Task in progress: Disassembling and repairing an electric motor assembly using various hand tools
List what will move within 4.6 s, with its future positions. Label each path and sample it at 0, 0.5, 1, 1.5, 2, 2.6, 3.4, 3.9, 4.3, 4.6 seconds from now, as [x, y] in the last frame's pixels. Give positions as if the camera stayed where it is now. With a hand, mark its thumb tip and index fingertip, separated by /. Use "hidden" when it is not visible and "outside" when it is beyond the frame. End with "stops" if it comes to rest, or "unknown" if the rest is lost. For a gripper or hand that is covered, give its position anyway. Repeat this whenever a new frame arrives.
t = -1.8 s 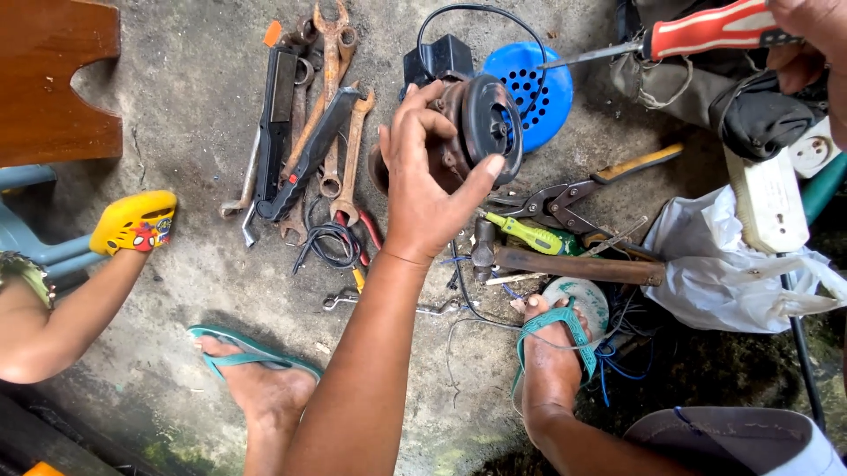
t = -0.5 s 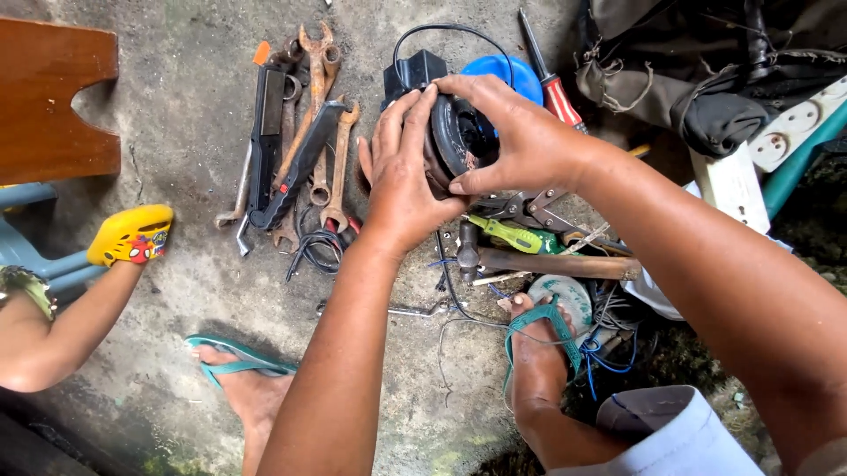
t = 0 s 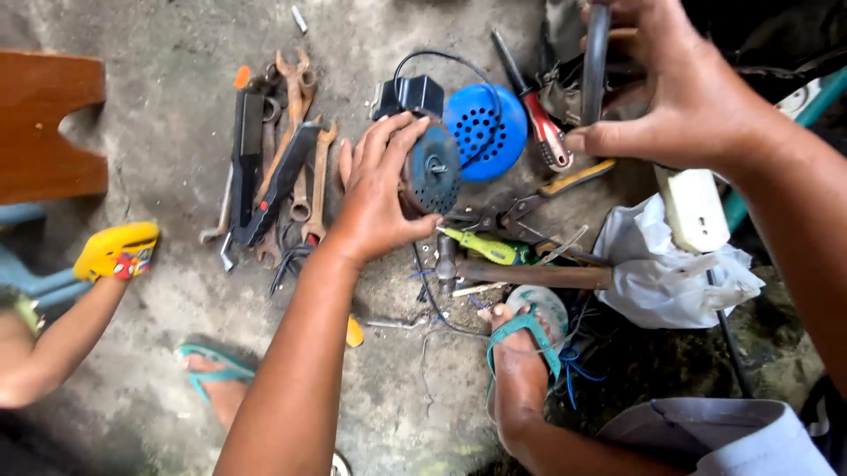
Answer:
black plastic fan impeller: [594, 66] [503, 176] [508, 205] [498, 212] [490, 222] [457, 260] [457, 265] [458, 273] [462, 280] [465, 285]
left hand: [435, 225]/[426, 123] [441, 227]/[427, 120] [467, 257]/[456, 222] [487, 254]/[478, 228] [491, 265]/[472, 233] [451, 279]/[464, 274] [458, 285]/[466, 311] [453, 298]/[462, 288] [461, 307]/[467, 302] [463, 308]/[471, 307]
right hand: [583, 145]/[601, 11] [497, 242]/[511, 123] [547, 225]/[488, 165] [564, 188]/[506, 169] [547, 206]/[498, 189] [478, 280]/[467, 256] [476, 270]/[478, 269] [476, 280]/[478, 280] [478, 287]/[479, 287] [479, 290]/[483, 290]

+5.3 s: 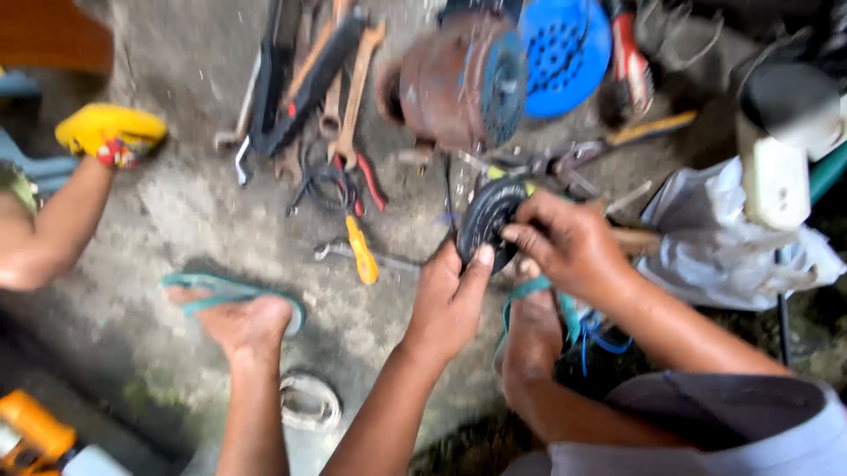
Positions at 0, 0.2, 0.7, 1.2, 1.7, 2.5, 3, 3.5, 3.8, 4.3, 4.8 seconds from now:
black plastic fan impeller: [492, 225] [501, 213] [566, 195] [581, 180] [580, 166] [578, 165] [561, 99] [581, 99] stops
small black sleeve piece: hidden hidden hidden hidden hidden hidden [438, 236] [463, 231] [497, 214] [502, 211] [506, 216]
left hand: [482, 248]/[492, 249] [503, 239]/[501, 230] [557, 259]/[530, 198] [497, 189]/[481, 131] [468, 174]/[439, 105] [445, 245]/[440, 242] [437, 252]/[431, 236] [462, 246]/[459, 235] [483, 227]/[486, 218] [497, 228]/[496, 223] [502, 229]/[501, 223]
right hand: [511, 237]/[518, 228] [519, 233]/[518, 218] [551, 215]/[552, 194] [579, 203]/[575, 174] [587, 184]/[582, 160] [584, 181]/[588, 163] [578, 114]/[586, 98] [515, 202]/[514, 184] [498, 231]/[497, 211] [510, 211]/[513, 215] [516, 220]/[519, 213]

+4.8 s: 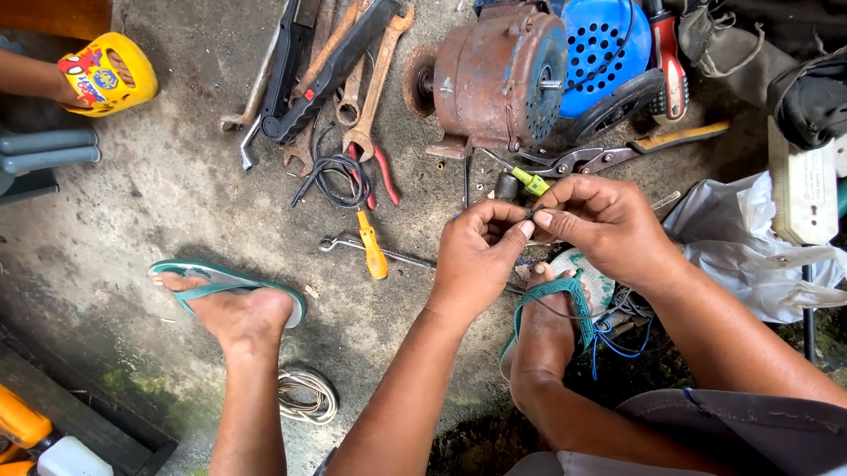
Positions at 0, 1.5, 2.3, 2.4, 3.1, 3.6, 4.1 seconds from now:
small black sleeve piece: [532, 216] [560, 166] [544, 191] [539, 200] [557, 151] [551, 166] [517, 239]
left hand: [526, 228]/[526, 223] [549, 184]/[546, 185] [532, 198]/[538, 193] [527, 210]/[534, 205] [549, 165]/[549, 157] [541, 180]/[540, 171] [508, 248]/[509, 241]
right hand: [542, 221]/[546, 214] [575, 174]/[580, 172] [558, 201]/[558, 186] [553, 207]/[553, 196] [572, 160]/[581, 152] [562, 178]/[566, 172] [522, 244]/[522, 239]

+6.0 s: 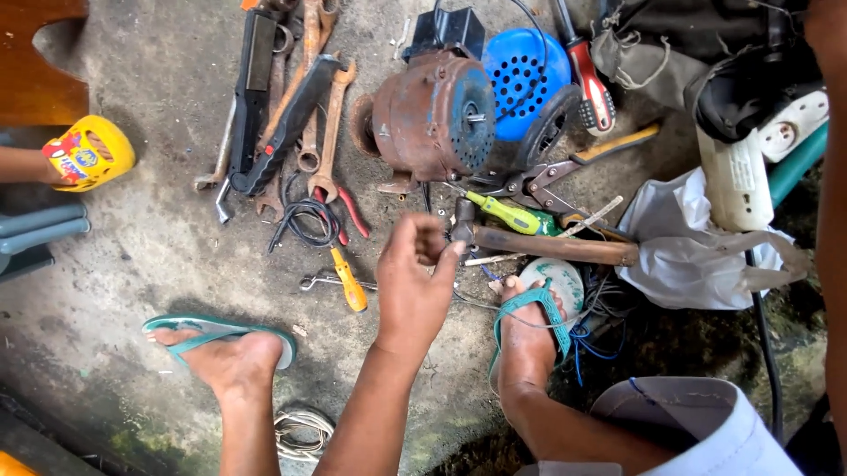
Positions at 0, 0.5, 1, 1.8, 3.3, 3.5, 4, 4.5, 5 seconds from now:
roll of black electrical tape: hidden [705, 63] [544, 185] [533, 226] [524, 112] [518, 112] [519, 119] [516, 122] [510, 129]
left hand: [462, 247]/[445, 250] [528, 213]/[526, 186] [537, 217]/[525, 156] [507, 232]/[512, 200] [483, 92]/[490, 77] [470, 97]/[473, 88] [465, 126]/[473, 113] [463, 108]/[472, 112] [454, 106]/[472, 90]

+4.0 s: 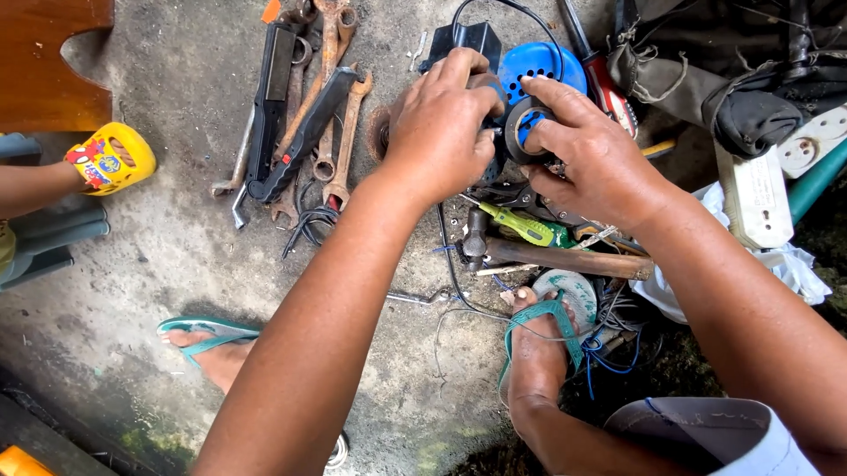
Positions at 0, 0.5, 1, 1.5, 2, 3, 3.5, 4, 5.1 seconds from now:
roll of black electrical tape: [532, 130] [529, 132] [523, 140] [520, 157] [517, 159] [501, 171] [496, 113] [513, 90] [512, 157]
left hand: [479, 137]/[487, 123] [478, 119]/[486, 123] [468, 116]/[486, 101] [473, 116]/[486, 104] [476, 117]/[487, 104] [474, 139]/[480, 146] [483, 111]/[486, 42] [477, 142]/[484, 116] [479, 134]/[484, 135]
right hand: [536, 172]/[539, 153] [530, 174]/[537, 156] [534, 178]/[534, 153] [527, 200]/[530, 175] [530, 199]/[530, 177] [511, 201]/[508, 196] [534, 129]/[497, 111] [522, 140]/[516, 116] [496, 180]/[516, 182]

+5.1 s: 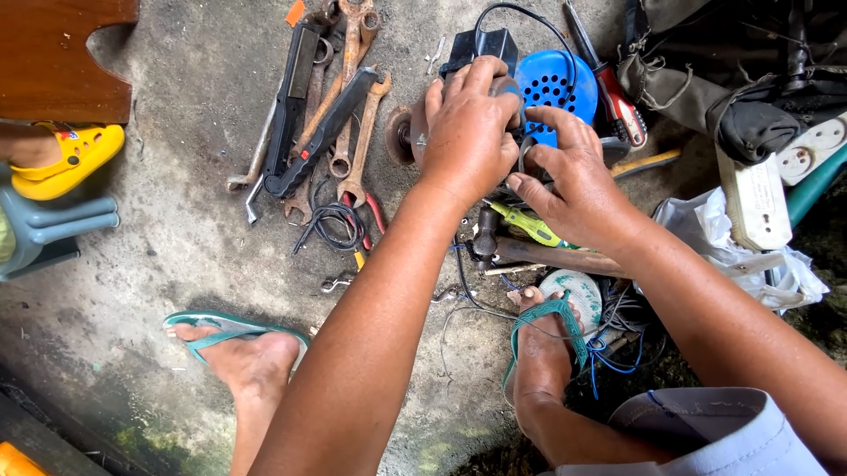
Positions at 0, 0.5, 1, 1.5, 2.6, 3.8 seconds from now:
roll of black electrical tape: [528, 161] [520, 181] [513, 110] [519, 99] [531, 154] [525, 147]
left hand: [496, 137]/[502, 138] [511, 130]/[513, 127] [524, 105]/[521, 73] [502, 146]/[516, 63] [505, 135]/[501, 134] [509, 139]/[516, 136]
right hand: [512, 183]/[531, 186] [528, 168]/[512, 161] [554, 141]/[526, 128] [546, 144]/[525, 112] [516, 172]/[530, 125] [525, 158]/[523, 150]

